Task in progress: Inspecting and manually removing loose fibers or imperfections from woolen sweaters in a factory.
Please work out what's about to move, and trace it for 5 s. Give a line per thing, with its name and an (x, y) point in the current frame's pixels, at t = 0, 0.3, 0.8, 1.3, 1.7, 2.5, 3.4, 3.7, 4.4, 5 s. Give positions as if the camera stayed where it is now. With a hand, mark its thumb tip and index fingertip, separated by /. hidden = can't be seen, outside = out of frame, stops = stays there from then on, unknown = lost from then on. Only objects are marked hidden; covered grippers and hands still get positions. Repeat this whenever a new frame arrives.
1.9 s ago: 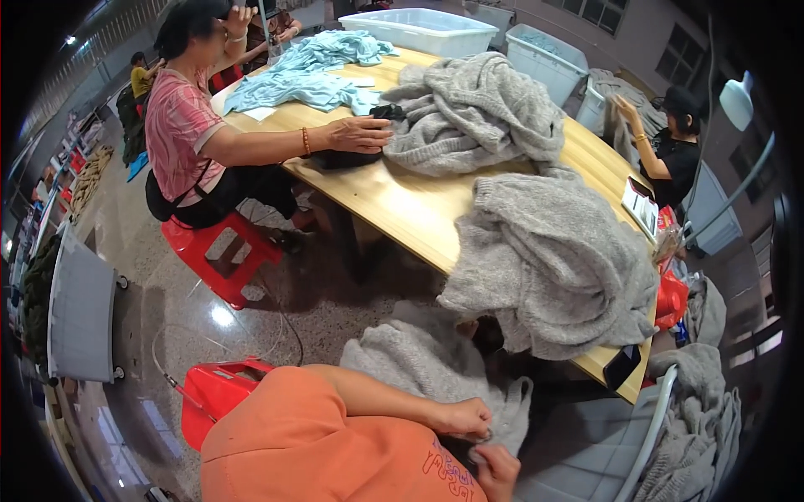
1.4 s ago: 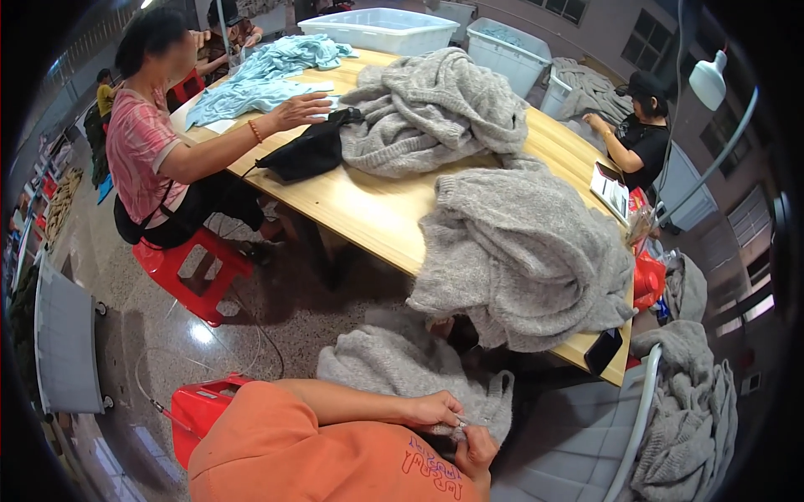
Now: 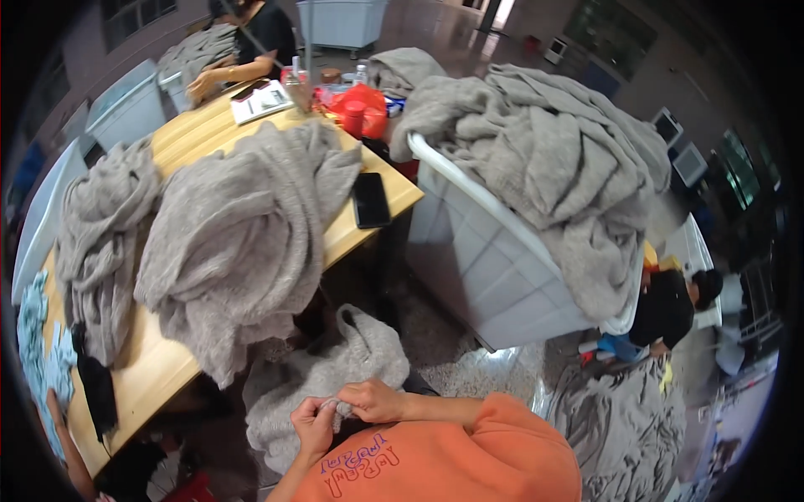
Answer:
grey wool sweater: (320, 374) (325, 374) (321, 381) (334, 381) (536, 60) (599, 116) hidden hidden hidden hidden
grey wool sweater: (230, 245) (230, 245) (230, 245) (230, 245) (230, 245) (230, 245) (147, 185) (207, 271) (335, 389) (300, 404)
left hand: (333, 404)/(332, 405) (329, 387)/(324, 398) (342, 399)/(336, 401) (285, 429)/(276, 419) (690, 50)/outside (305, 221)/(311, 168) (69, 162)/(65, 151) unknown
right hand: (352, 407)/(344, 401) (348, 398)/(348, 394) (358, 394)/(348, 385) (409, 357)/(409, 362) (422, 378)/(421, 382) (413, 379)/(414, 382) (425, 373)/(428, 374) (404, 377)/(405, 364) (421, 331)/(411, 324) (331, 404)/(310, 387)

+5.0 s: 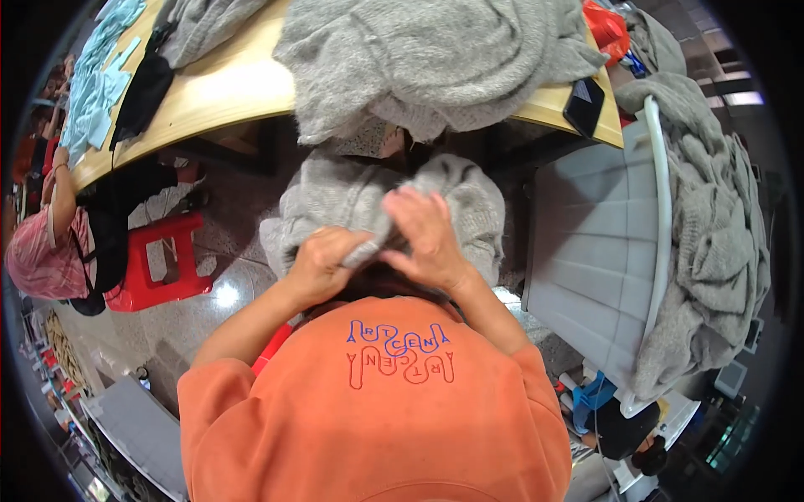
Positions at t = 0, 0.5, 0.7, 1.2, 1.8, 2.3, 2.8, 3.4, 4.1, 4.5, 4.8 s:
grey wool sweater: (371, 216) (394, 225) (390, 252) (375, 315) (448, 245) (497, 255) (406, 230) (406, 215) (396, 199) (413, 212) (427, 199)
left hand: (353, 253)/(366, 233) (280, 250)/(283, 226) (206, 195)/(206, 181) unknown
right hand: (405, 240)/(404, 208) (534, 269)/(527, 257) (498, 349)/(477, 347) (494, 352)/(473, 348) (509, 246)/(506, 228) (599, 244)/(588, 245) (676, 343)/(691, 332) (459, 279)/(453, 274) (420, 273)/(415, 264) (415, 262)/(413, 260) (413, 249)/(414, 246)

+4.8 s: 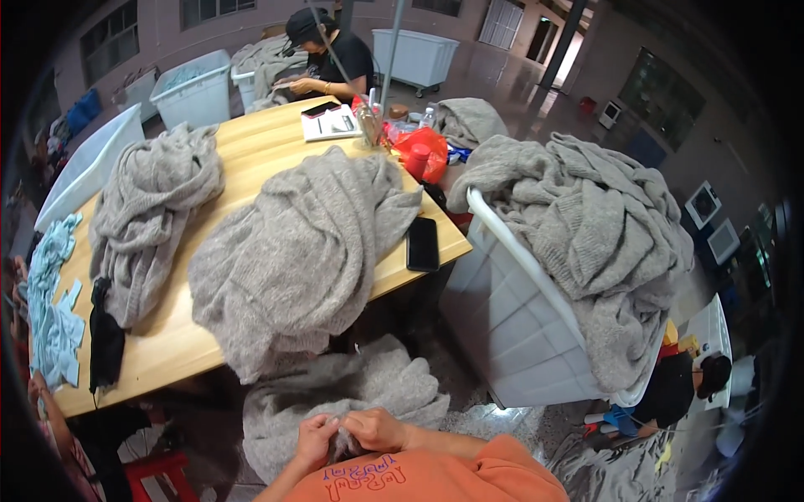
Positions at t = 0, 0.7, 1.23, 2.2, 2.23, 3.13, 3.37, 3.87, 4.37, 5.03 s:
grey wool sweater: (342, 393) (341, 390) (341, 393) (340, 393) (340, 393) (325, 396) (321, 398) (325, 400) (333, 402) (332, 404)
left hand: (338, 422)/(342, 419) (336, 422)/(338, 419) (334, 423)/(334, 421) (336, 425)/(337, 422) (336, 424)/(337, 421) (327, 421)/(328, 412) (334, 418)/(336, 417) (343, 422)/(347, 420) (318, 412)/(319, 406) (298, 408)/(298, 408)
right hand: (353, 429)/(352, 427) (350, 425)/(342, 420) (351, 426)/(348, 423) (349, 423)/(348, 421) (348, 423)/(348, 420) (381, 391)/(372, 386) (363, 411)/(357, 405) (351, 409)/(351, 407) (381, 412)/(374, 403) (381, 436)/(376, 427)

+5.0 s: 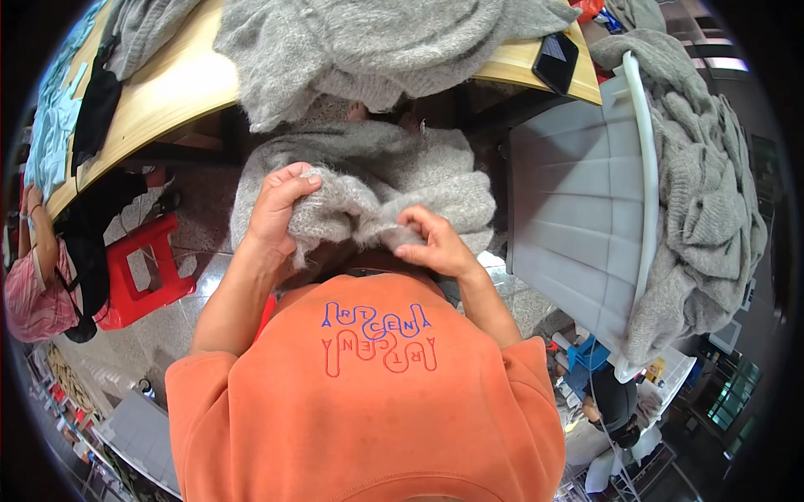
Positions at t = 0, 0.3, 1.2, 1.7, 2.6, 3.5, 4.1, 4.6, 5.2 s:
left hand: (318, 181)/(318, 180) (317, 186)/(315, 188) (371, 223)/(376, 212) (362, 223)/(366, 212) (371, 233)/(369, 230) (373, 241)/(385, 227) (372, 229)/(373, 227) (373, 241)/(375, 238) (370, 241)/(372, 238)
right hand: (404, 250)/(403, 236) (428, 231)/(422, 215) (390, 224)/(389, 229) (384, 229)/(387, 229) (378, 234)/(378, 235) (386, 240)/(378, 236) (384, 237)/(382, 242) (383, 238)/(388, 245) (380, 236)/(384, 238)

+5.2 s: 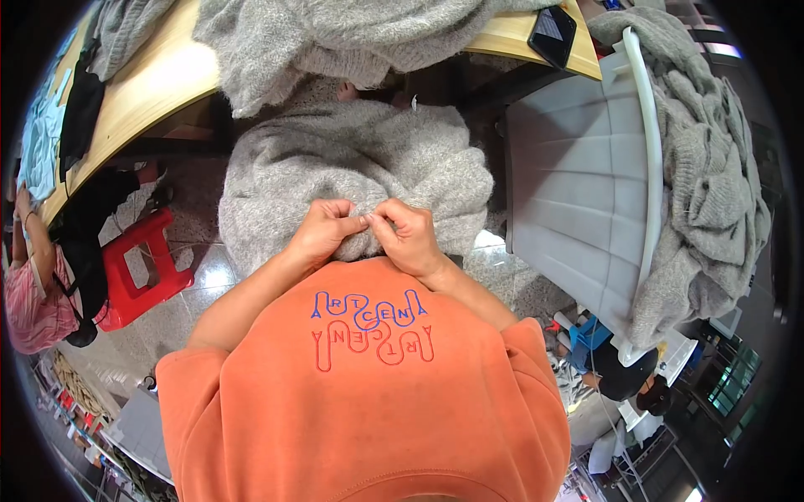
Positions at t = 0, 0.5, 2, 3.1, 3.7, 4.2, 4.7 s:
left hand: (363, 223)/(365, 220) (355, 220)/(356, 217) (363, 221)/(366, 220) (368, 210)/(369, 205) (363, 207)/(361, 209) (361, 206)/(362, 211) (335, 232)/(337, 225)
right hand: (373, 217)/(377, 219) (372, 221)/(373, 219) (373, 222)/(371, 214) (372, 221)/(374, 208) (366, 223)/(374, 223) (367, 230)/(372, 229) (430, 252)/(416, 234)

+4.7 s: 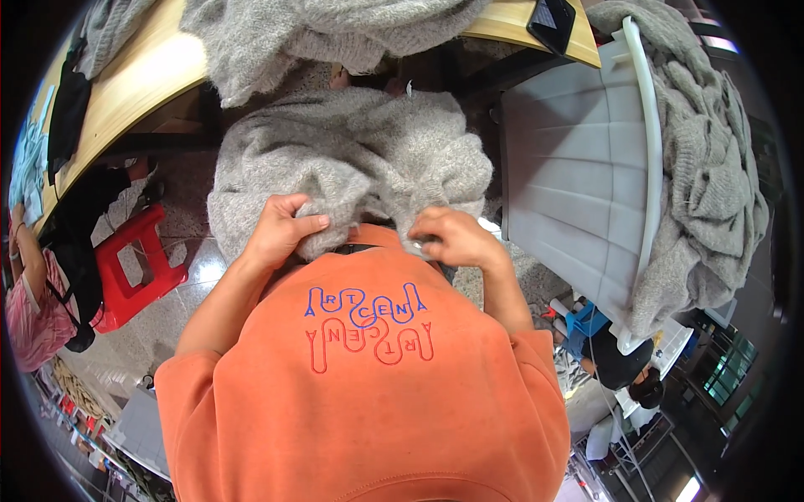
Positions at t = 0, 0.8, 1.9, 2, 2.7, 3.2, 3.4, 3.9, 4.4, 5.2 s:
left hand: (330, 223)/(332, 215) (331, 213)/(333, 204) (342, 203)/(349, 191) (340, 200)/(346, 188) (353, 207)/(352, 197) (291, 192)/(293, 192) (294, 192)/(298, 183) (350, 202)/(351, 200) (349, 211)/(353, 198) (347, 205)/(345, 200)
right hand: (427, 241)/(413, 223) (430, 243)/(427, 230) (371, 208)/(360, 191) (370, 204)/(360, 190) (393, 179)/(392, 161) (438, 203)/(424, 190) (472, 192)/(451, 169) (384, 228)/(374, 221) (379, 216)/(369, 207) (381, 212)/(359, 194)

